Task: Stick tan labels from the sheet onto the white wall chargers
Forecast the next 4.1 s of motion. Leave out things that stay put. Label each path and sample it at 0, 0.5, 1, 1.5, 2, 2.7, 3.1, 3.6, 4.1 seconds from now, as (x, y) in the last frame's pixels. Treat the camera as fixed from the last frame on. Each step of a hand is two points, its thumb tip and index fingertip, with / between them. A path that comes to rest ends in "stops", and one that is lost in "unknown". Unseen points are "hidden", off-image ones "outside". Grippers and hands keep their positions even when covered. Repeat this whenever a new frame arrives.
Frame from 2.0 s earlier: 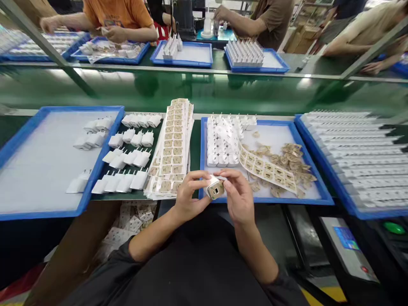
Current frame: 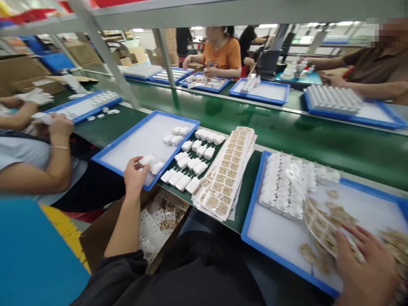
sheet of tan labels: hidden (345, 243) (291, 214) (297, 214) (299, 191) (311, 206) stops
white wall charger: (146, 161) (153, 166) (159, 171) stops
white wall charger: hidden hidden hidden hidden hidden (264, 213) (263, 223) (264, 228) (262, 227)
tan label: hidden hidden hidden hidden (313, 227) (296, 236) (270, 245) (274, 234) (272, 232)
left hand: (148, 164)/(142, 159) (162, 163)/(157, 162) (288, 227)/(290, 230) (294, 227)/(290, 227) (288, 195)/(272, 192) (263, 217)/(258, 204) (262, 233)/(263, 215) (260, 236)/(267, 219) (260, 236)/(266, 220)

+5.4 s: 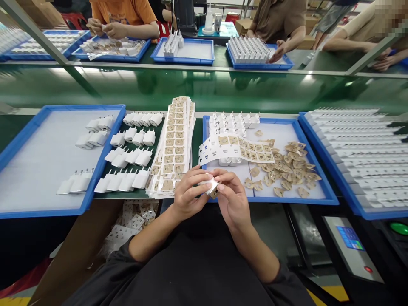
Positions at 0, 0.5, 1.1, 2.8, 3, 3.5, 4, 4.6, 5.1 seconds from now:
sheet of tan labels: (236, 149) (236, 149) (236, 149) (232, 148) (231, 149) (228, 171) (225, 173) (228, 173) (245, 166)
white wall charger: (210, 186) (213, 189) (212, 188) (69, 177) (72, 178) stops
left hand: (212, 189)/(213, 189) (215, 194)/(213, 186) (212, 191)/(214, 186) (94, 172)/(71, 172) (137, 159)/(130, 151) (221, 163)/(219, 162) (222, 169)/(218, 176) (213, 165)/(210, 164) (223, 161)/(226, 155)
right hand: (218, 185)/(217, 183) (223, 184)/(221, 180) (219, 183)/(219, 181) (234, 160)/(235, 142) (239, 155)/(232, 145) (248, 179)/(238, 169) (226, 171)/(220, 171) (246, 173)/(244, 172) (245, 174)/(242, 173)

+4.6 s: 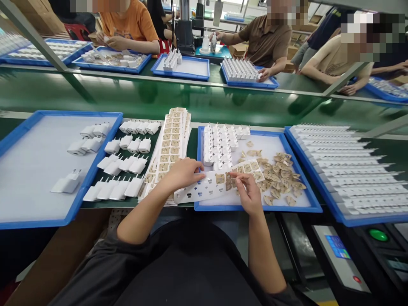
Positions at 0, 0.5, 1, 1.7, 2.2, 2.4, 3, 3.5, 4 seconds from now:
sheet of tan labels: (220, 181) (236, 174) stops
white wall charger: hidden hidden (204, 177) (206, 189) stops
tan label: (229, 180) (229, 181) (222, 191) (210, 191) (208, 191) stops
left hand: (206, 173)/(204, 172) (216, 170)/(219, 164) (201, 181)/(195, 171) (205, 198)/(203, 184) (205, 197)/(203, 183) (205, 197)/(204, 184) (205, 196)/(204, 184) (205, 196)/(200, 186) (206, 192)/(203, 185)
right hand: (237, 181)/(236, 181) (236, 182)/(234, 182) (229, 190)/(230, 189) (218, 187)/(219, 187) (216, 187)/(217, 187) (215, 187)/(216, 186) (212, 186)/(214, 186) (217, 185)/(215, 177) (211, 188)/(210, 182)

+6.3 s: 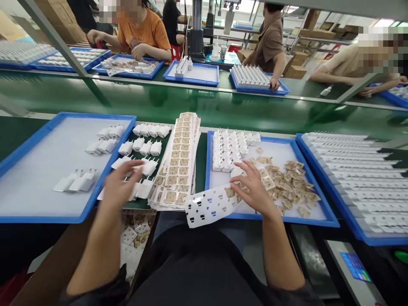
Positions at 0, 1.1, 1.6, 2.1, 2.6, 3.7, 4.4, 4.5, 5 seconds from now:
sheet of tan labels: (229, 196) (231, 196) (251, 193) stops
white wall charger: hidden hidden hidden (210, 179) (213, 187) (216, 192) stops
tan label: hidden (251, 180) (258, 181) (267, 179) (216, 199) (217, 194) (215, 196) stops
right hand: (235, 184)/(232, 183) (259, 184)/(257, 184) (268, 181)/(266, 180) (273, 181)/(275, 180) (223, 193)/(224, 192) (225, 188)/(225, 187) (221, 189)/(223, 188) (220, 190)/(222, 189) (220, 190)/(219, 187)

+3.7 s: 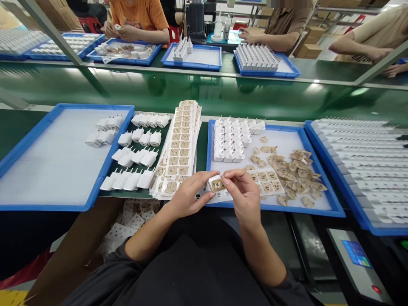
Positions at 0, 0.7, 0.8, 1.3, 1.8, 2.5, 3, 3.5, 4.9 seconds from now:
sheet of tan labels: (252, 184) (252, 184) (252, 184) (252, 184) (252, 184) (252, 184) (252, 184) (227, 187) (237, 180)
white wall charger: (215, 183) (213, 184) (213, 184) (212, 184) (212, 183) (207, 182) (111, 157) hidden (80, 174)
tan label: (217, 184) (215, 186) (215, 186) (214, 186) (213, 189) (230, 203) hidden hidden hidden
left hand: (213, 193)/(220, 172) (214, 193)/(221, 173) (214, 193)/(221, 173) (217, 193)/(218, 178) (214, 192)/(218, 182) (210, 192)/(211, 172) (122, 162)/(112, 149) unknown
right hand: (225, 178)/(226, 177) (221, 180)/(224, 178) (220, 180)/(223, 179) (220, 180)/(219, 177) (217, 182)/(217, 181) (234, 190)/(234, 191) (257, 161)/(259, 151) (244, 171)/(239, 167) (256, 168)/(255, 167)

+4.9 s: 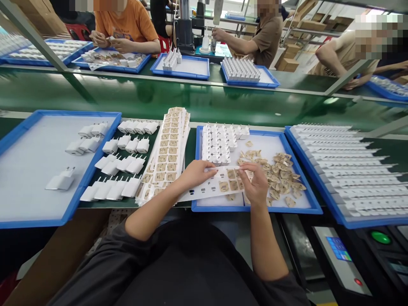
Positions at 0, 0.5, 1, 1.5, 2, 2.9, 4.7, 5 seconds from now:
sheet of tan labels: (217, 183) (228, 182) stops
white wall charger: hidden hidden (205, 176) (201, 189) (202, 190) (201, 193) (158, 176) (72, 175)
tan label: hidden (237, 169) (214, 197) (204, 206) (205, 193) (203, 197) hidden hidden
left hand: (219, 171)/(217, 173) (205, 163)/(208, 155) (202, 179)/(201, 162) (201, 197)/(202, 181) (201, 195)/(205, 183) (199, 195)/(205, 186) (161, 179)/(154, 168) (86, 177)/(63, 173)
right hand: (241, 171)/(239, 170) (244, 169)/(243, 169) (222, 192)/(223, 192) (213, 199)/(214, 199) (214, 189)/(215, 188) (211, 187)/(214, 187) unknown

